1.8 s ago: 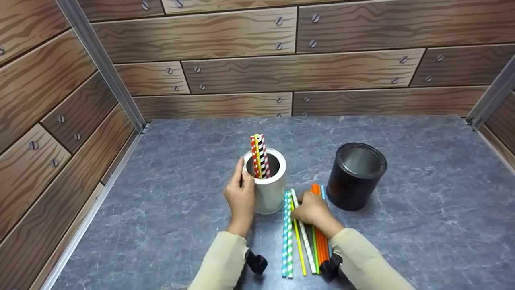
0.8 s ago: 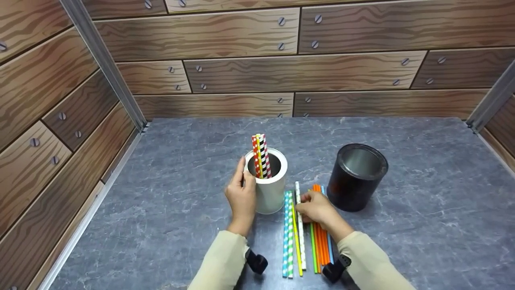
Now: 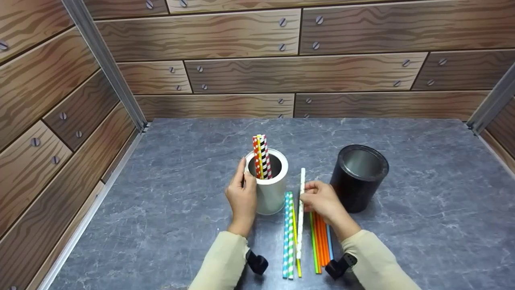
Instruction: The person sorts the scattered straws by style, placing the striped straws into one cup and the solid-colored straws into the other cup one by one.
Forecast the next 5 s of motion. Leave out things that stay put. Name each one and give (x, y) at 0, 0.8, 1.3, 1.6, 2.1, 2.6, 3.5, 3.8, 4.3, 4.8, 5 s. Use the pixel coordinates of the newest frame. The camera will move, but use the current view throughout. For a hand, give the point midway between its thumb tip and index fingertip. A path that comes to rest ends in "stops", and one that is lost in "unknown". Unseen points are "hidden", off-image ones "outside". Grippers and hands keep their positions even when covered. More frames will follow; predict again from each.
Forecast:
white patterned straw: (301, 213) (303, 196) (306, 176) (310, 160) (314, 147) (294, 158) (279, 170) stops
right hand: (309, 196) (314, 182) (321, 167) (325, 154) (329, 147) (310, 159) (297, 171) (303, 179) (296, 207) (293, 211) (293, 212)

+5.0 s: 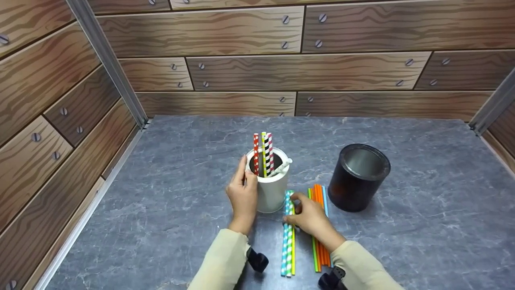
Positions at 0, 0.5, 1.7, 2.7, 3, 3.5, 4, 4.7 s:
green and white striped straw: (290, 234) (292, 231) (298, 212) (307, 154) (315, 143) (302, 153) (290, 159) (280, 163)
right hand: (293, 210) (300, 209) (307, 191) (323, 141) (333, 138) (321, 152) (304, 160) (309, 168)

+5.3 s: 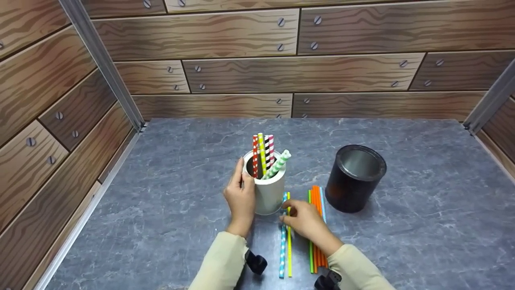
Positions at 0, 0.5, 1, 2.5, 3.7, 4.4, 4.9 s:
blue and white patterned straw: (283, 235) (279, 233) (289, 234) (302, 199) (311, 147) (291, 157) (280, 160)
right hand: (288, 214) (286, 218) (290, 219) (311, 186) (320, 148) (299, 163) (289, 171)

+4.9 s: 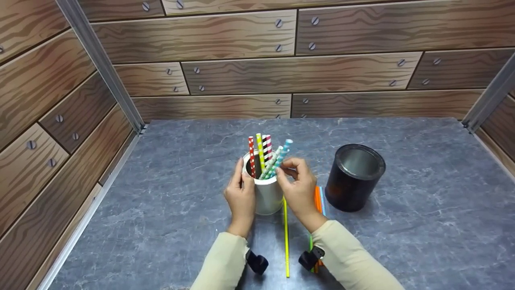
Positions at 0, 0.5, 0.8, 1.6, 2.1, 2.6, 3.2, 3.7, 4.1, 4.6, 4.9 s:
thin solid yellow straw: (286, 235) (286, 235) (286, 235) (286, 235) (286, 235) (287, 234) (292, 235) (294, 233) (291, 232) (294, 230) (304, 219)
left hand: (251, 169) (251, 169) (251, 169) (258, 180) (284, 209) (294, 216) (301, 221) (301, 221) (301, 217) (303, 216) (314, 204)
right hand: (288, 171) (298, 183) (313, 191) (382, 175) (382, 162) (376, 162) (379, 162) stops

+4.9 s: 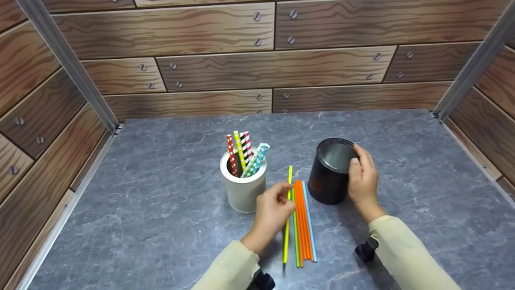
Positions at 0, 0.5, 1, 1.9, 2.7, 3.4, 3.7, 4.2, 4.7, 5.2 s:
thin solid yellow straw: (288, 214) (302, 176) (310, 132) (318, 144) (350, 148) stops
left hand: (298, 199) (309, 164) (315, 123) (320, 141) (321, 160) (293, 199) (295, 201) (297, 203) stops

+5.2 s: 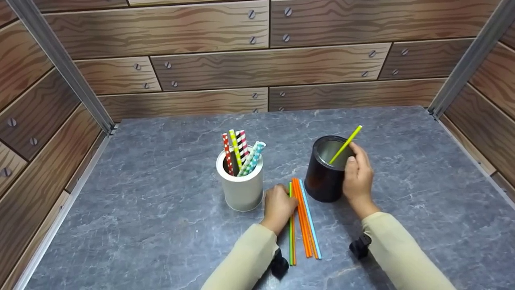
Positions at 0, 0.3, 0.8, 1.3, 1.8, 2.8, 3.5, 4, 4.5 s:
solid green straw: (291, 224) (293, 223) (292, 223) (292, 222) (297, 217) (307, 196) (306, 166) (299, 151) (301, 149)
left hand: (295, 203) (297, 202) (296, 201) (296, 197) (297, 193) (302, 176) (293, 154) (282, 147) (288, 150)

